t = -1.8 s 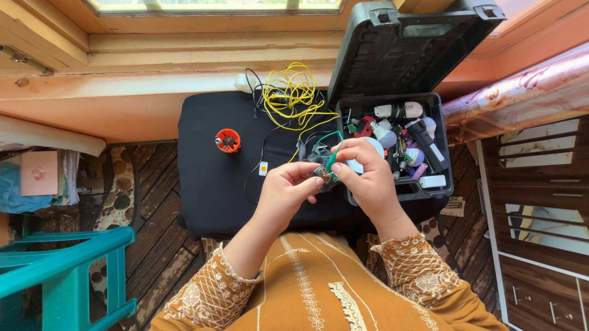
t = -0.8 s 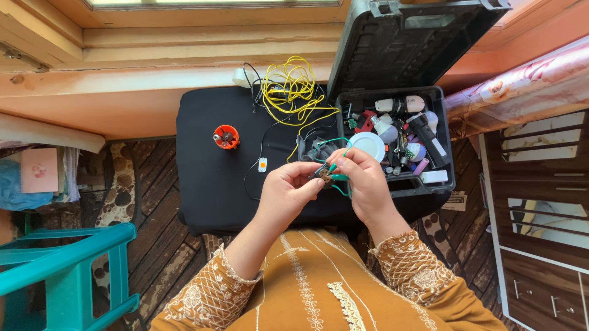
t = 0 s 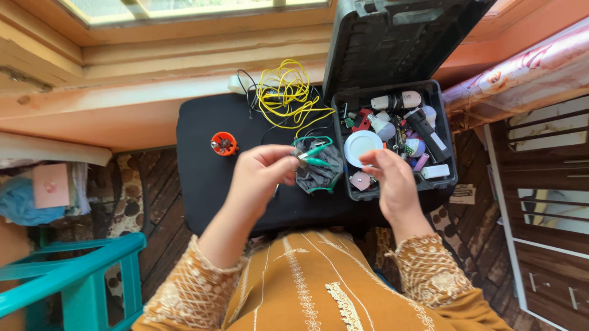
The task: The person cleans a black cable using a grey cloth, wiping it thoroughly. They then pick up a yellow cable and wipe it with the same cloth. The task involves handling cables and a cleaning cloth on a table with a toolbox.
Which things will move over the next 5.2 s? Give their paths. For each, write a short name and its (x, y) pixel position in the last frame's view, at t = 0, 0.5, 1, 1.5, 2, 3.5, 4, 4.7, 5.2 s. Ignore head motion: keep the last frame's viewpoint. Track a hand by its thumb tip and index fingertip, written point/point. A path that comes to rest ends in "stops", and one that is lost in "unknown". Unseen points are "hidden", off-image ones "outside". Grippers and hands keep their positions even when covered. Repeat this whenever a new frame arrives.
green clip wire with small circuit board: (311, 159) (325, 143) (347, 134) (405, 123) (403, 152) (354, 116) stops
grey cloth: (319, 173) (319, 173) (319, 173) (319, 173) (319, 173) (319, 173) (301, 166) (373, 178) (429, 173)
black cable: (254, 183) (254, 183) (254, 183) (254, 183) (254, 183) (254, 183) (254, 183) (244, 167) (257, 162)
left hand: (294, 161)/(298, 152) (315, 131)/(321, 126) (348, 117)/(352, 90) (373, 150)/(385, 151) (386, 157)/(377, 160) (342, 132)/(336, 117) (266, 185)/(263, 172) (258, 185)/(262, 185) (257, 180)/(260, 182)
right hand: (383, 151)/(367, 157) (342, 172)/(336, 140) (360, 129)/(356, 124) (421, 119)/(415, 116) (412, 149)/(410, 149) (378, 137)/(375, 133) (302, 181)/(299, 155) (364, 184)/(379, 168) (453, 182)/(438, 157)

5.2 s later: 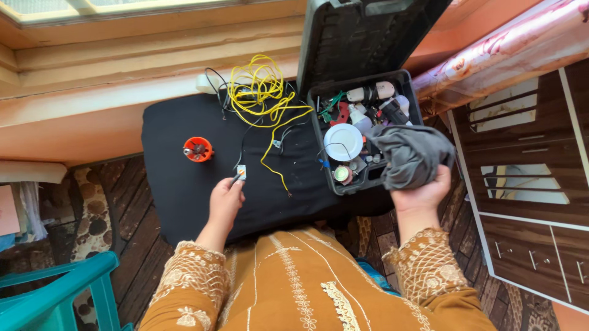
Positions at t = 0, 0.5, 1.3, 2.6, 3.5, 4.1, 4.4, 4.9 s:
grey cloth: (412, 155) (464, 178) (424, 149) (309, 160) (390, 146) (358, 186) (384, 160) (346, 139)
black cable: (239, 164) (295, 160) (248, 167) hidden (278, 111) (288, 83) (281, 96) (278, 102)
left hand: (240, 182)/(244, 184) (324, 164)/(313, 152) (276, 169)/(273, 161) (256, 110)/(265, 92) (263, 100)/(274, 87) (242, 56)/(269, 53) (232, 52)/(237, 42) (233, 55)/(258, 58)
right hand: (437, 162)/(419, 139) (491, 188)/(473, 161) (448, 154)/(426, 129) (288, 163)/(289, 151) (334, 161)/(355, 134) (372, 190)/(315, 120) (409, 156)/(362, 90) (353, 144)/(324, 110)

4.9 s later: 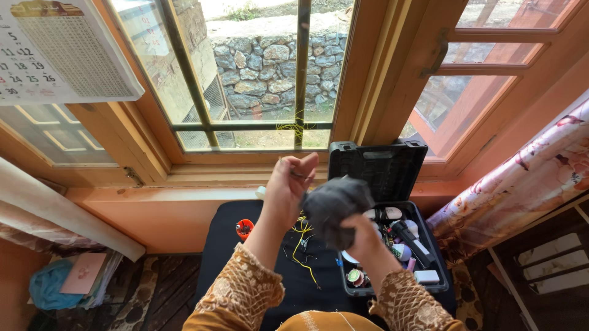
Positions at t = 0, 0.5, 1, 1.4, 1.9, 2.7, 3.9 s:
grey cloth: (337, 211) (333, 185) (306, 190) (318, 192) (313, 202) (319, 231) (318, 199)
black cable: (303, 188) (308, 207) hidden hidden hidden (294, 175) (291, 164)
left hand: (284, 159)/(295, 162) (289, 189)/(295, 186) (292, 177)/(299, 190) (309, 186)/(317, 188) (295, 173)/(304, 155) (258, 159)/(284, 141) (305, 193)/(325, 186)
right hand: (345, 220)/(330, 199) (326, 196)/(334, 182) (311, 211)/(320, 186) (321, 183)/(317, 187) (310, 197)/(303, 176) (310, 225)/(314, 194) (322, 183)/(328, 179)

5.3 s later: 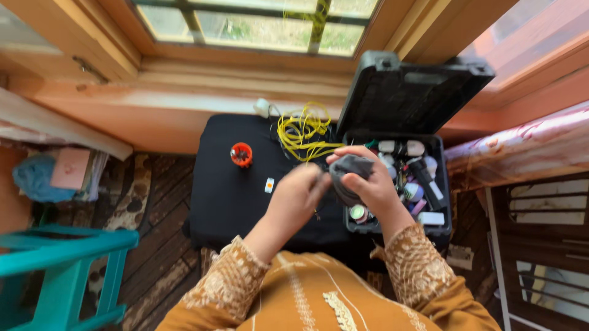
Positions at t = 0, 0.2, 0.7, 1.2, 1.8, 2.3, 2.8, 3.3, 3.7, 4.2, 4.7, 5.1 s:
grey cloth: (350, 177) (317, 189) (317, 193) (323, 182) (314, 182) (330, 190) stops
black cable: (324, 169) (308, 158) (296, 162) (293, 157) (276, 156) (306, 144) (350, 137) (342, 155) (318, 123) (339, 139) (328, 143) (306, 137)
left hand: (333, 179)/(322, 180) (314, 153)/(317, 154) (248, 111)/(264, 131) (234, 104)/(251, 122) (236, 122)/(251, 137) (280, 131)/(281, 150) (284, 137)/(295, 142) (338, 151)/(354, 143) (315, 114)/(321, 99) (334, 150)/(352, 145) (322, 140)/(334, 152) (297, 126)/(309, 118)
right hand: (344, 175)/(341, 156) (307, 192)/(302, 173) (309, 181)/(313, 172) (311, 178)/(318, 170) (313, 174)/(311, 165) (370, 167)/(362, 173) (410, 142)/(399, 144) (342, 146)/(335, 116) (330, 158)/(330, 152) (352, 145)/(355, 136) (343, 129)/(334, 136) (321, 168)/(318, 166)

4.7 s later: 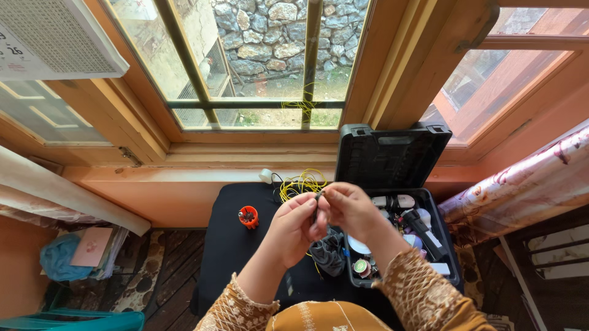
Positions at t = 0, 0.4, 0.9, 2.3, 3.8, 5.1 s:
black cable: (318, 202) (301, 199) (331, 207) (343, 214) (290, 249) (307, 253)
left hand: (312, 200)/(322, 208) (293, 191)/(301, 184) (338, 219)/(333, 215) (353, 219)/(342, 218) (285, 232)/(295, 234) (301, 240)/(299, 254)
right hand: (330, 192)/(323, 198) (315, 225)/(313, 224) (331, 222)/(338, 213) (345, 222)/(345, 213) (304, 253)/(302, 244) (301, 269)/(302, 266)

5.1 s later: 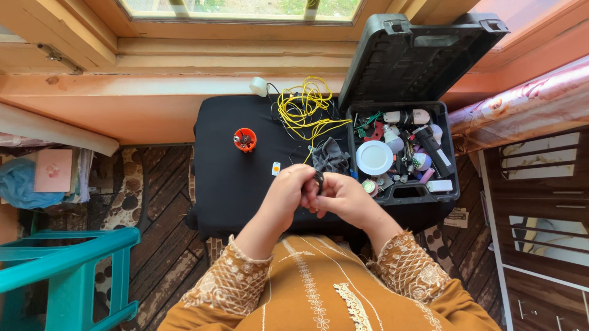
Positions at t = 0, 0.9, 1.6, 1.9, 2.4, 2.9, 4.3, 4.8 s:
black cable: (318, 182) (321, 172) (328, 188) (332, 191) (318, 181) (315, 177) (321, 177) (324, 178)
left hand: (310, 169)/(309, 184) (315, 171)/(311, 176) (319, 182)/(322, 191) (327, 190)/(327, 205) (305, 168)/(316, 178) (313, 174)/(323, 177) (319, 173)/(317, 165) (319, 169)/(324, 167)
right hand: (312, 200)/(312, 196) (320, 177)/(332, 185) (336, 160)/(326, 169) (366, 122)/(357, 132) (334, 169)/(328, 169) (323, 178)/(321, 173) (325, 173)/(324, 169) (329, 169)/(327, 169)

